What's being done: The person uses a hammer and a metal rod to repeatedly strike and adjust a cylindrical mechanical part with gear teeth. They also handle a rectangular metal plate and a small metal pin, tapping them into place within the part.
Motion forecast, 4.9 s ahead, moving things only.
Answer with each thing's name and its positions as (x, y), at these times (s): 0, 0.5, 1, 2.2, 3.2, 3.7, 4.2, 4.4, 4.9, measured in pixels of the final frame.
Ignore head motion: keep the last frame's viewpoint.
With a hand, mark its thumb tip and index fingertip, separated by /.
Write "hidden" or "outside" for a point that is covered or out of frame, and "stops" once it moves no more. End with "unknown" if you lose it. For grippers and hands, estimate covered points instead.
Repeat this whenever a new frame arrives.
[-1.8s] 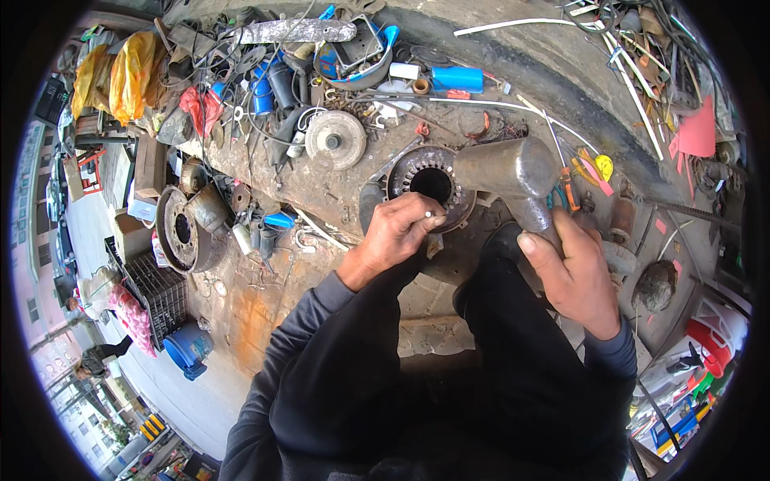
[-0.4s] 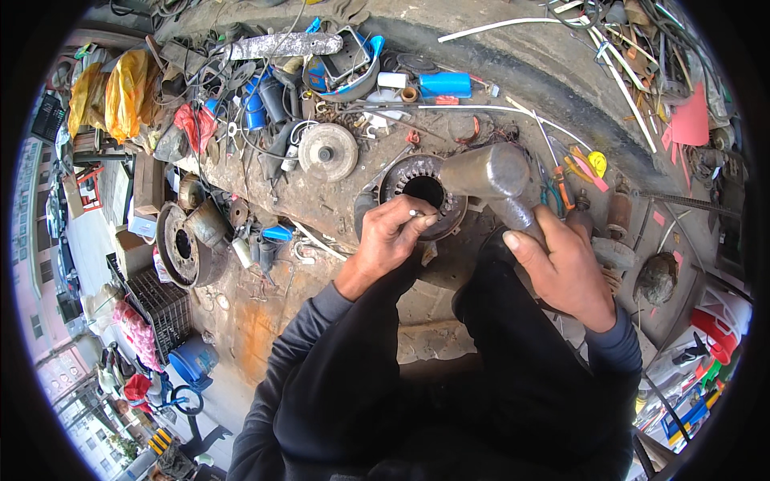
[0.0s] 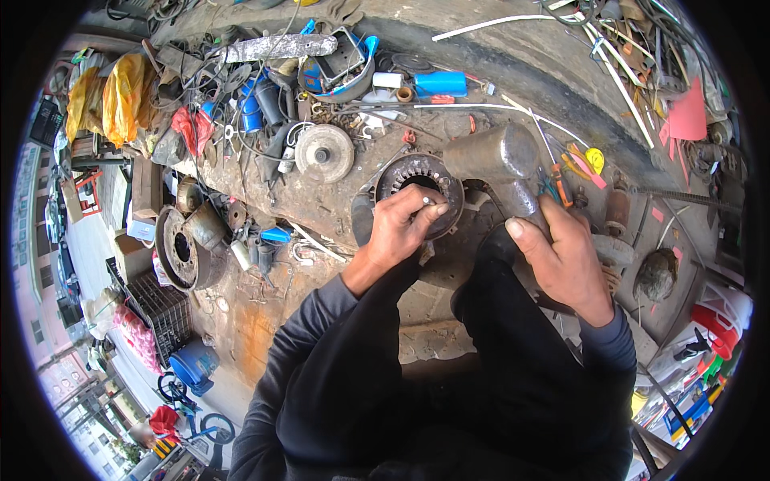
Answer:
metal hammer with cylindrical head: (505, 166) (508, 168) (521, 233) (525, 172) (520, 177) (504, 216) (513, 166) (507, 169) (548, 201)
thin metal punch rod: (426, 202) (433, 204) hidden (449, 205) (439, 195) (430, 188) (421, 181) (429, 182) hidden
left hand: (442, 207)/(438, 203) (446, 209)/(444, 204) (447, 214)/(451, 202) (453, 214)/(453, 204) (450, 204)/(448, 197) (443, 208)/(449, 199) (441, 190)/(438, 187) (445, 192)/(443, 187) (448, 196)/(447, 191)
right hand: (512, 227)/(537, 228) (514, 231)/(539, 230) (518, 272)/(545, 253) (532, 233)/(548, 235) (523, 250)/(545, 232) (516, 268)/(546, 245) (521, 230)/(542, 225) (518, 228)/(539, 225) (529, 268)/(556, 237)

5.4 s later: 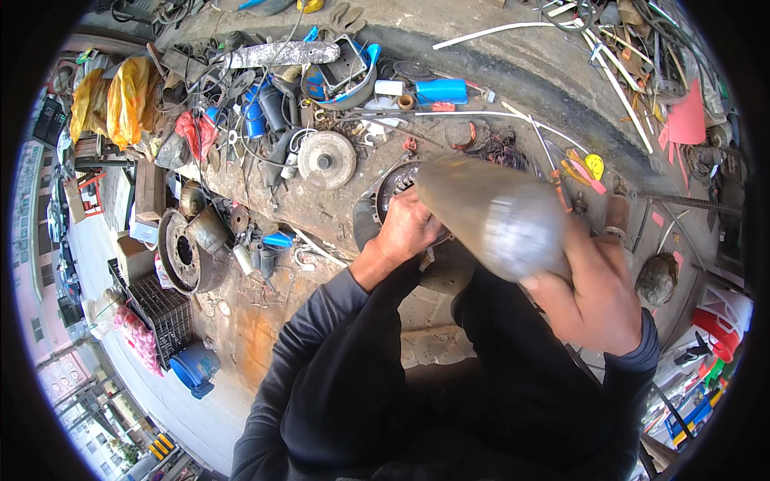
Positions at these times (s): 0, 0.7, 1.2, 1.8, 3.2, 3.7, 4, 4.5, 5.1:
metal hammer with cylindrical head: (503, 221) (514, 162) (528, 159) (505, 187) (460, 196) (501, 154) (494, 154) (473, 167) (481, 152)
thin metal punch rod: hidden (428, 187) (436, 187) hidden hidden (409, 167) (424, 174) (415, 174) (410, 169)
left hand: (441, 212)/(449, 199) (440, 191)/(436, 189) (445, 194)/(439, 194) (451, 198)/(452, 188) (436, 194)/(443, 183) (430, 176)/(427, 175) (434, 181)/(430, 182) (429, 180)/(428, 179) (423, 173)/(420, 172)
right hand: (514, 272)/(545, 246) (524, 223)/(539, 221) (529, 238)/(548, 228) (514, 247)/(541, 229) (491, 231)/(516, 223) (511, 213)/(525, 210) (507, 218)/(524, 213) (494, 214)/(518, 211) (493, 212)/(518, 211)

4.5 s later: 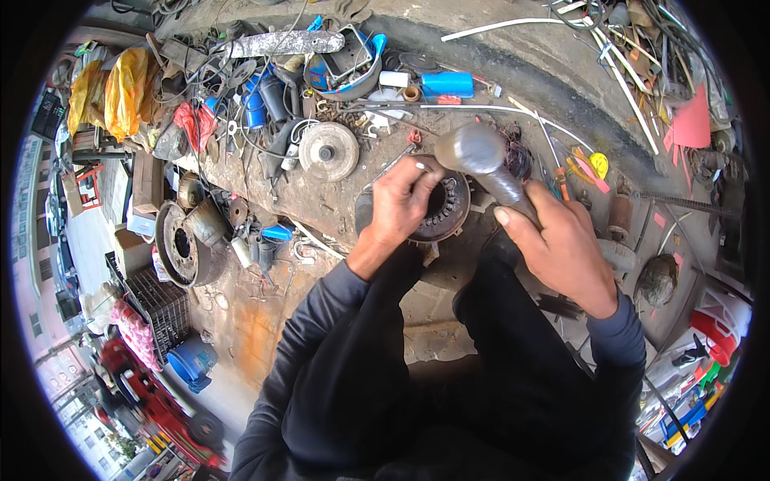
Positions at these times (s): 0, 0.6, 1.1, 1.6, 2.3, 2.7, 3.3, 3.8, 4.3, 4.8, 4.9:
metal hammer with cylindrical head: (484, 161) (493, 146) (445, 165) (483, 140) (460, 154) (481, 135) (435, 155) (461, 134) (463, 129) (453, 144) (455, 142)
thin metal punch rod: (421, 167) (416, 162) (407, 159) (397, 157) (406, 161) (394, 159) (389, 158) (384, 157) (402, 166) (369, 168) (368, 169)
left hand: (436, 173)/(435, 172) (429, 166)/(426, 165) (432, 173)/(434, 163) (416, 164)/(412, 163) (419, 167)/(415, 165) (408, 164)/(405, 163) (419, 172)/(415, 165) (404, 163)/(398, 161) (409, 174)/(405, 170) (394, 170)/(389, 169) (391, 172)/(385, 171)
right hand: (505, 211)/(528, 208) (504, 208)/(528, 208) (481, 212)/(509, 204) (498, 202)/(525, 199) (487, 211)/(513, 209) (497, 201)/(516, 197) (471, 203)/(499, 198) (484, 196)/(507, 192) (467, 215)/(501, 200) (476, 202)/(501, 203) (475, 201)/(501, 202)

